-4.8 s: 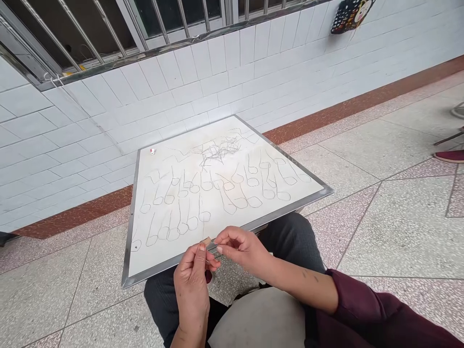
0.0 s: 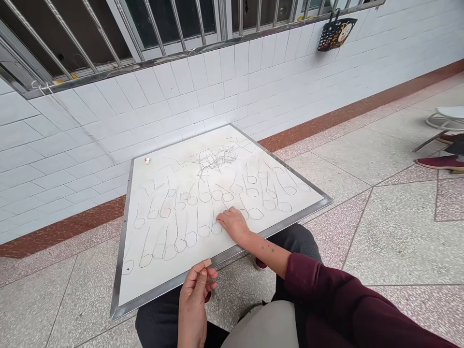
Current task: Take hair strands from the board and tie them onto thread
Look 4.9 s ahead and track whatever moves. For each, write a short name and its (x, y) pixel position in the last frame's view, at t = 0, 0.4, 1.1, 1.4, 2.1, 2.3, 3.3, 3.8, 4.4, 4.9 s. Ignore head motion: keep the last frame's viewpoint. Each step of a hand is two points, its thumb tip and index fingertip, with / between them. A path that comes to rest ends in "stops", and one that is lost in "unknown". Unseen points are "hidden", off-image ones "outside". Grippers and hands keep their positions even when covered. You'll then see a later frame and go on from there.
looped hair strand: (228, 216) (228, 216) (232, 221) (234, 230) (238, 254) (235, 257) (235, 270) (235, 274) (225, 274) (229, 279)
left hand: (205, 269)/(208, 264) (207, 267)/(210, 263) (212, 266)/(215, 262) (226, 241)/(225, 238) (230, 255)/(230, 253) (228, 260)/(227, 252) (236, 280)/(235, 277) (235, 281)/(237, 283) (223, 276)/(227, 279) (226, 274)/(228, 281)
right hand: (218, 219)/(219, 224) (233, 213)/(230, 214) (230, 229)/(230, 231) (236, 228)/(232, 233) (239, 248)/(236, 243) (242, 252)/(236, 248) (246, 273)/(234, 273) (243, 279)/(232, 278) (237, 284)/(235, 277) (242, 288)/(239, 281)

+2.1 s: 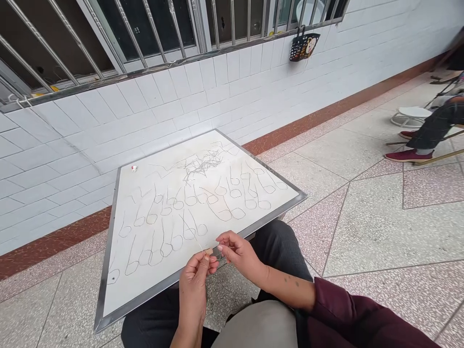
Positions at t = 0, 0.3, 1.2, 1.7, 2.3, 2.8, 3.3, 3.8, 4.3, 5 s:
looped hair strand: (217, 252) (213, 255) (212, 268) (212, 272) (203, 272) (206, 277) (206, 275) (210, 274) (214, 272) (217, 254)
left hand: (208, 254)/(211, 252) (206, 258)/(207, 251) (211, 275)/(214, 273) (211, 276)/(215, 279) (201, 273)/(206, 276) (204, 271)/(207, 278) (204, 267)/(206, 274) (208, 268)/(211, 277) (213, 268)/(217, 280) (213, 246)/(217, 250)
right hand: (218, 247)/(217, 243) (219, 250)/(215, 247) (223, 269)/(212, 270) (221, 274)/(210, 274) (213, 279)/(214, 274) (216, 282)/(217, 277) (214, 289)/(213, 274) (216, 286)/(218, 275) (218, 279)/(219, 269) (217, 244)/(219, 247)

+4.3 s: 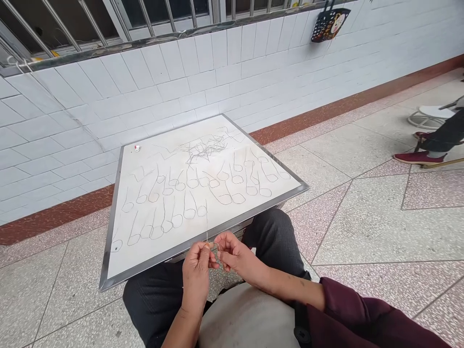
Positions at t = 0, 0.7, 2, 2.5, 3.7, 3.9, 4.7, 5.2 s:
looped hair strand: (212, 246) (215, 231) (212, 206) stops
looped hair strand: (221, 195) (221, 195) (220, 202) (226, 204) (225, 216) (227, 223) (230, 240) (229, 239)
left hand: (210, 243)/(213, 254) (212, 223)/(216, 228) (220, 240)/(222, 239) (212, 244)/(213, 244) (223, 212)/(225, 209) (223, 220)/(226, 218) (224, 241)/(227, 241) (225, 241)/(228, 245)
right hand: (214, 253)/(216, 245) (216, 223)/(217, 226) (220, 209)/(217, 211) (229, 209)/(225, 210) (227, 221)/(222, 223) (234, 220)/(231, 214) (234, 239)/(222, 237) (233, 240)/(222, 241)

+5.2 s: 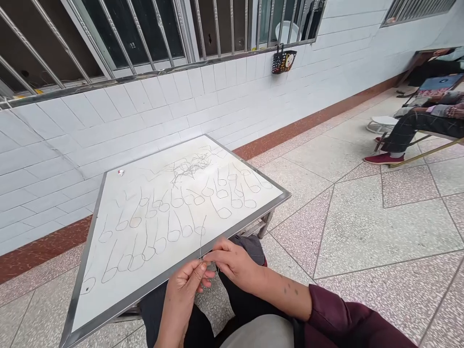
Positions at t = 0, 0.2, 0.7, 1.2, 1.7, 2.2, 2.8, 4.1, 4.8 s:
looped hair strand: (204, 256) (206, 257) (201, 262) (202, 262) (209, 267) (216, 271) (220, 279) (197, 274) (203, 263)
left hand: (206, 261)/(211, 266) (207, 262)/(213, 268) (202, 262)/(209, 271) (203, 264)/(212, 278) (207, 268)/(217, 284) (217, 272)/(224, 289) (223, 276)/(231, 292) (201, 277)/(209, 284) (205, 263)/(211, 264)
right hand: (215, 259)/(203, 262) (217, 259)/(204, 264) (212, 261)/(207, 263) (209, 258)/(206, 262) (206, 263)/(202, 264) (208, 258)/(210, 259) (216, 238)/(220, 239) (208, 270)/(204, 273) (212, 257)/(208, 263)

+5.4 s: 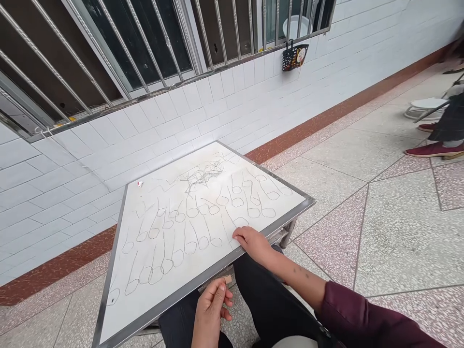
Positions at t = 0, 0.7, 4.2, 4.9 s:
looped hair strand: (235, 237) (233, 236) (220, 241) (220, 241)
thin pale hair strand: hidden hidden (231, 158) (195, 242)
right hand: (238, 236)/(234, 240) (238, 234)/(234, 234) (230, 161)/(232, 159) (201, 236)/(203, 239)

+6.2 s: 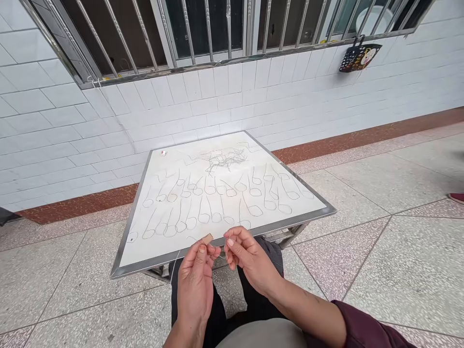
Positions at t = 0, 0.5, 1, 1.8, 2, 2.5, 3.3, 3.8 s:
thin pale hair strand: (190, 243) (221, 251) (222, 257) (226, 262) (229, 266) (228, 267) (241, 282) (208, 265)
left hand: (204, 247)/(208, 243) (217, 255)/(221, 272) (225, 257)/(231, 276) (229, 259)/(233, 281) (235, 264)/(242, 285) (236, 268)/(243, 296) (240, 284)/(252, 305) (213, 270)/(227, 284)
right hand: (229, 237)/(226, 237) (235, 251)/(222, 242) (233, 261)/(221, 257) (236, 265)/(226, 264) (231, 262)/(227, 257) (228, 263)/(227, 264) (244, 233)/(245, 237) (231, 270)/(227, 264)

